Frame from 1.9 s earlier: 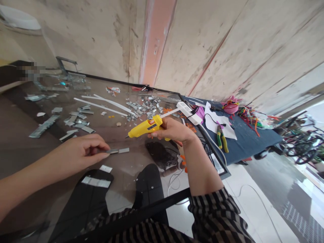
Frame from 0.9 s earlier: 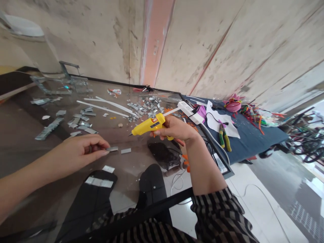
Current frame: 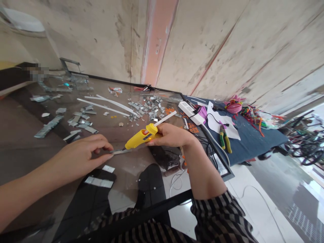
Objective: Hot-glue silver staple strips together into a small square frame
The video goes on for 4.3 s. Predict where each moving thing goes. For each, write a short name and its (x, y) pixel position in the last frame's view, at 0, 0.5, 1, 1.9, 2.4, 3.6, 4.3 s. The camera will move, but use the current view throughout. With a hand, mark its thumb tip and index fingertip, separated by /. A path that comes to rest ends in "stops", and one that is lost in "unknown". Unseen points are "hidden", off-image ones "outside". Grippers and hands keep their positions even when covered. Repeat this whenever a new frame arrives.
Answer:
yellow hot glue gun: (142, 136) (143, 134) (146, 129) (148, 128) (148, 128) (150, 121) (148, 123)
silver staple strip: (117, 153) (117, 152) (114, 154) (114, 154) (114, 154) (117, 152) (105, 151)
silver staple strip: hidden hidden hidden (102, 133) (98, 137) (106, 152) (93, 152)
left hand: (110, 155)/(111, 152) (110, 154)/(111, 152) (93, 137)/(98, 133) (95, 132)/(98, 128) (93, 135)/(97, 135) (114, 157)/(115, 152) (89, 152)/(87, 152)
right hand: (148, 145)/(145, 141) (149, 143)/(145, 137) (151, 140)/(147, 134) (153, 137)/(149, 132) (154, 138)/(149, 132) (153, 132)/(152, 127) (152, 133)/(150, 129)

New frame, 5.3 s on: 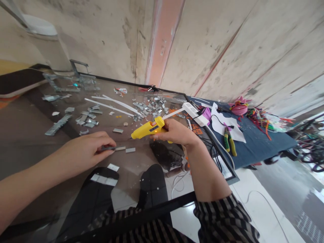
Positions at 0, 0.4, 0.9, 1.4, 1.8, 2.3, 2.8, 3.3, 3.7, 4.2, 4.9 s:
yellow hot glue gun: (149, 128) (144, 132) (137, 135) (135, 137) stops
left hand: (111, 149)/(113, 149) (108, 151)/(113, 143) (105, 152)/(108, 149) stops
right hand: (153, 138)/(150, 133) (149, 142)/(146, 135) (142, 145)/(138, 140) (140, 145)/(139, 143) stops

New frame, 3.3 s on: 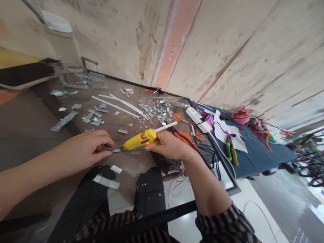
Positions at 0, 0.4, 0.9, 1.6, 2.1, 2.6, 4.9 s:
yellow hot glue gun: (141, 140) (140, 141) (141, 141) (141, 140) (144, 136) (172, 120) (179, 128)
right hand: (145, 149)/(142, 145) (145, 149)/(142, 146) (145, 150)/(142, 146) (145, 149)/(143, 145) (148, 144)/(147, 140) (173, 127)/(174, 125) (124, 151)/(126, 150)

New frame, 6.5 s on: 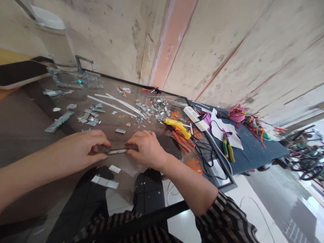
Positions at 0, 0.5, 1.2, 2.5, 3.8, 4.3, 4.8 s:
left hand: (105, 153)/(109, 150) (105, 153)/(106, 153) (105, 152)/(106, 154) (105, 156)/(107, 159) (107, 151)/(108, 153) (106, 149)/(108, 151) (107, 147)/(109, 148)
right hand: (125, 151)/(126, 147) (125, 151)/(126, 149) (125, 151)/(126, 150) (125, 156)/(125, 154) (122, 152)/(124, 150) (122, 149)/(124, 148) (123, 146)/(125, 145)

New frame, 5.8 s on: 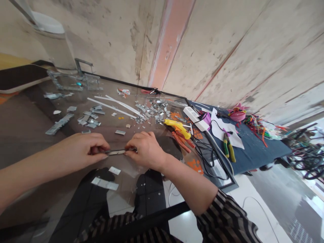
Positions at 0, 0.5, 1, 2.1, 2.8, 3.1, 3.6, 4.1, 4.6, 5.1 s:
silver staple strip: (121, 152) (120, 152) (120, 153) (123, 152) (122, 152) (122, 152) (123, 153) (124, 153) (128, 147) (130, 147)
silver staple strip: (112, 153) (113, 154) (113, 154) (111, 154) (112, 154) (112, 154) (111, 155) (112, 154) (118, 147) (118, 147)
left hand: (105, 153)/(106, 153) (105, 154)/(106, 157) (105, 154)/(106, 156) (104, 156)/(104, 153) (105, 155)/(103, 156) (105, 155)/(103, 157) (106, 156)/(106, 153) (106, 155)/(103, 156) (111, 148)/(111, 146) (116, 133)/(119, 127)
right hand: (125, 153)/(127, 150) (123, 153)/(127, 152) (123, 153)/(125, 152) (134, 162)/(136, 157) (130, 150)/(130, 151) (130, 151)/(130, 152) (130, 151)/(130, 151) (134, 150)/(131, 149) (134, 147)/(135, 147) (132, 163)/(137, 158)

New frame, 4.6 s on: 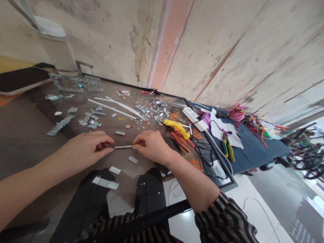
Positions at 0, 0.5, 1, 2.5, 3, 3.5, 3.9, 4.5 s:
short silver staple strip: (120, 133) (121, 133) (110, 148) (119, 160) (121, 157) (114, 151) (112, 140) (107, 135)
left hand: (112, 148)/(111, 146) (116, 134)/(119, 128) (105, 149)/(104, 146) (118, 164)/(114, 164) unknown
right hand: (134, 147)/(135, 147) (132, 163)/(137, 158) (136, 158)/(139, 156) (118, 165)/(124, 161) (123, 158)/(126, 158) (161, 125)/(158, 126) (185, 129)/(181, 131) (178, 129)/(184, 135)

